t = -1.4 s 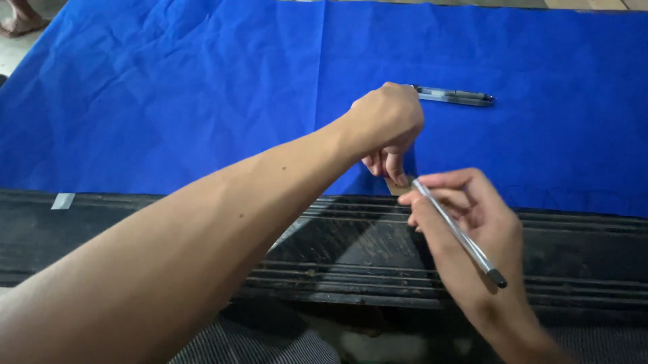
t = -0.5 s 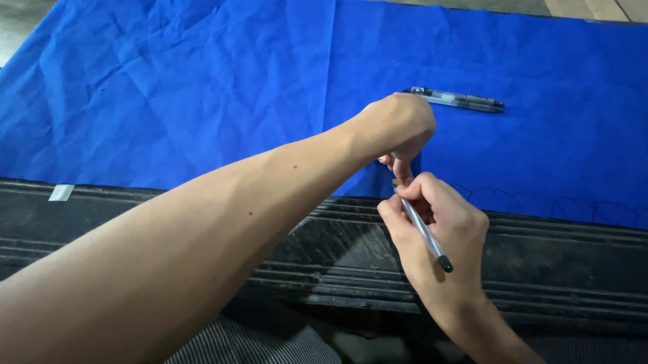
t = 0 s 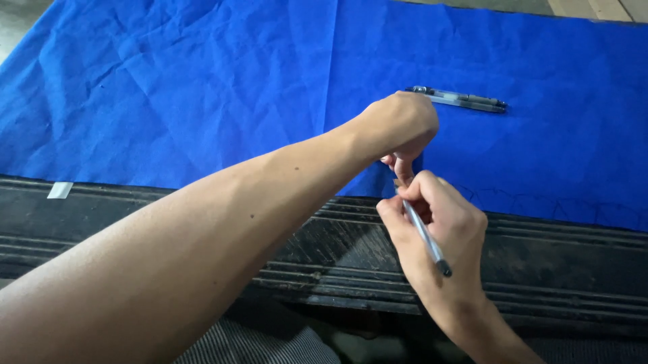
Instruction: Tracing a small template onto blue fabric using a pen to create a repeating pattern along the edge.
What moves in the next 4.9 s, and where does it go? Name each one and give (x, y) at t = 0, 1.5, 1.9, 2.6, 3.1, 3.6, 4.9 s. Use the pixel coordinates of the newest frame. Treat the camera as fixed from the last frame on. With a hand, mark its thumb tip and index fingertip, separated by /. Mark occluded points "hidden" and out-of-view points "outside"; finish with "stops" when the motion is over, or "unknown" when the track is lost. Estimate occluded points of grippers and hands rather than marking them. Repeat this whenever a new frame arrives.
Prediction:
clear ballpoint pen with black end: (421, 229) (423, 225) (421, 235) (429, 230) (436, 235) (443, 234) (434, 234)
right hand: (397, 200)/(412, 214) (400, 197)/(409, 209) (398, 200)/(415, 221) (403, 198)/(417, 219) (408, 204)/(423, 225) (411, 203)/(426, 224) (402, 201)/(423, 223)

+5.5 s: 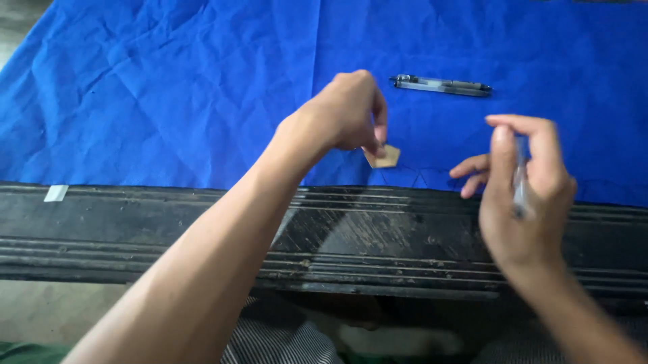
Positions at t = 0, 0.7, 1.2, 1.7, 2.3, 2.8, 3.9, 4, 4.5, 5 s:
clear ballpoint pen with black end: (519, 175) (511, 160) (459, 126) (443, 125) (443, 127) (446, 126) (447, 128) (446, 130) (448, 133) (442, 135)
small brown cardboard template: (382, 156) (371, 156) stops
left hand: (379, 159)/(379, 146) (365, 150)/(370, 146) (361, 147)/(368, 144) stops
right hand: (502, 129)/(488, 124) (481, 125)/(469, 103) (388, 125)/(409, 151) (371, 134)/(400, 161) (370, 135)/(399, 160) (377, 137)/(403, 159) (377, 138)/(405, 162) (371, 137)/(402, 163) (378, 141)/(405, 165) (385, 138)/(403, 161)

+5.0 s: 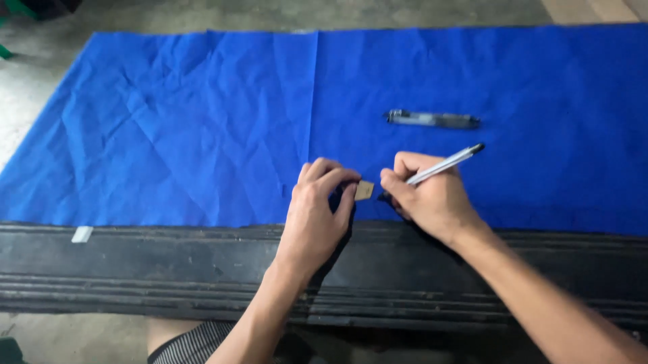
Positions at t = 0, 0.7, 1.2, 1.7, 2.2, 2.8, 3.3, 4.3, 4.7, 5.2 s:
clear ballpoint pen with black end: (433, 170) (447, 167) (451, 171) (463, 164) (491, 188) (465, 194) (477, 192) (425, 202) (426, 194) (445, 201)
small brown cardboard template: (362, 190) (368, 188) (369, 193) (369, 193) (366, 196) (356, 199) (355, 203) (355, 201) (361, 204) (359, 206)
left hand: (353, 185)/(360, 179) (356, 182)/(366, 175) (361, 189)/(367, 184) (377, 200)/(370, 186) (373, 205)/(370, 187) (358, 205)/(355, 192) (357, 209)/(353, 195) (358, 209)/(356, 193) (359, 210)/(361, 195) (363, 213)/(361, 197)
right hand: (379, 173)/(398, 195) (394, 157)/(412, 187) (391, 156)/(404, 191) (411, 136)/(406, 168) (438, 142)/(413, 168) (428, 186)/(442, 178) (436, 190)/(444, 175) (391, 193)/(402, 185) (397, 171)/(403, 167) (414, 177)/(406, 173)

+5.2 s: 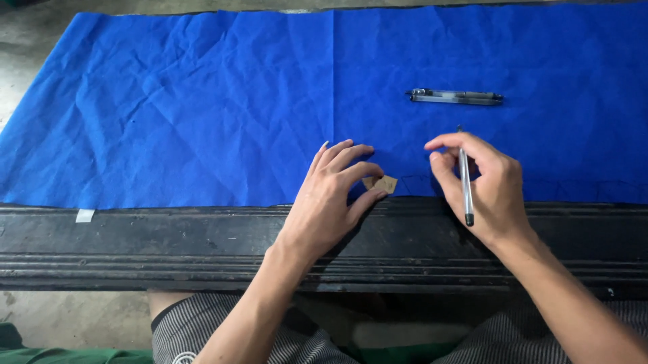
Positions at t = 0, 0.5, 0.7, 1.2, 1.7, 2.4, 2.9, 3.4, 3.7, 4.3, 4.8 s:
clear ballpoint pen with black end: (465, 177) (438, 197) (439, 199) (440, 198) (440, 198) (440, 198) (439, 198) (438, 200) (437, 198) (438, 196) (492, 160)
left hand: (386, 190)/(383, 175) (387, 189)/(387, 172) (384, 194)/(379, 175) (383, 193)/(379, 177) (384, 192)/(380, 176) (378, 190)/(375, 177) (378, 180)/(374, 173) (369, 167)/(351, 131) (362, 164)/(351, 133) (394, 185)/(391, 181) (394, 186)/(391, 191)
right hand: (435, 155)/(427, 151) (394, 195)/(402, 178) (396, 196)/(402, 180) (395, 197)/(399, 174) (396, 195)/(399, 178) (394, 196)/(398, 180) (395, 198)/(399, 179) (394, 198)/(398, 181) (393, 198)/(397, 181) (396, 196)/(399, 178) (456, 137)/(433, 159)

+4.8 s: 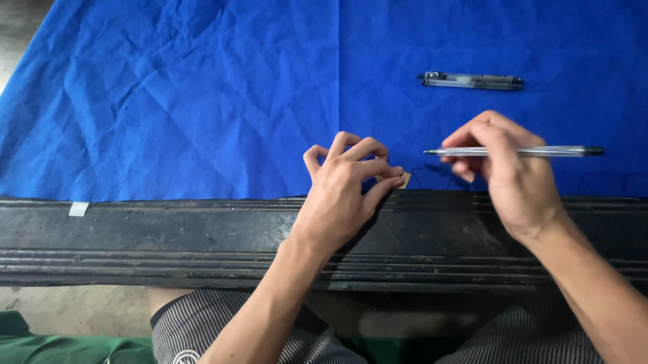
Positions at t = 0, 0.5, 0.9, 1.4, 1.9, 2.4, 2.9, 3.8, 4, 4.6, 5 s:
clear ballpoint pen with black end: (514, 152) (492, 177) (488, 180) (488, 184) (487, 187) (487, 187) (493, 185) (487, 189) (486, 191) (498, 171) (476, 151)
right hand: (474, 126)/(447, 150) (426, 183)/(428, 182) (423, 184)/(427, 187) (427, 179)/(433, 186) (426, 184)/(428, 186) (425, 182)/(429, 186) (427, 182)/(431, 187) (422, 190)/(433, 195) (423, 186)/(433, 193) (431, 171)/(440, 177) (415, 162)/(417, 162)

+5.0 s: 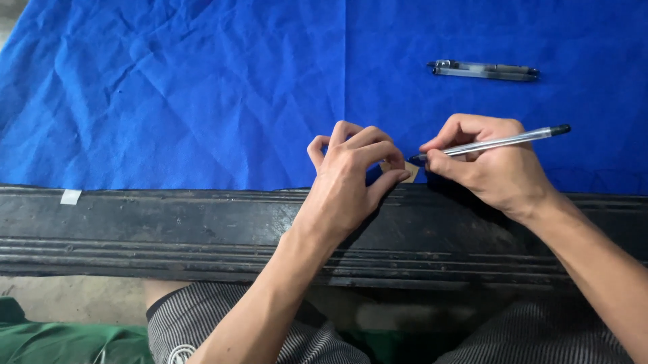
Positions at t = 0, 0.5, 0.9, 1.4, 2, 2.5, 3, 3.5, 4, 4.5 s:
clear ballpoint pen with black end: (491, 144) (523, 130) (513, 134) (463, 143) (464, 142) (505, 142) (493, 151) (492, 153) (499, 149) (510, 130)
right hand: (425, 155)/(427, 155) (460, 124)/(460, 131) (448, 111)/(426, 112) (410, 162)/(423, 140) (413, 163)/(418, 137) (453, 124)/(441, 123) (422, 161)/(428, 138) (421, 171)/(429, 140) (432, 147)/(430, 131) (449, 122)/(429, 112)

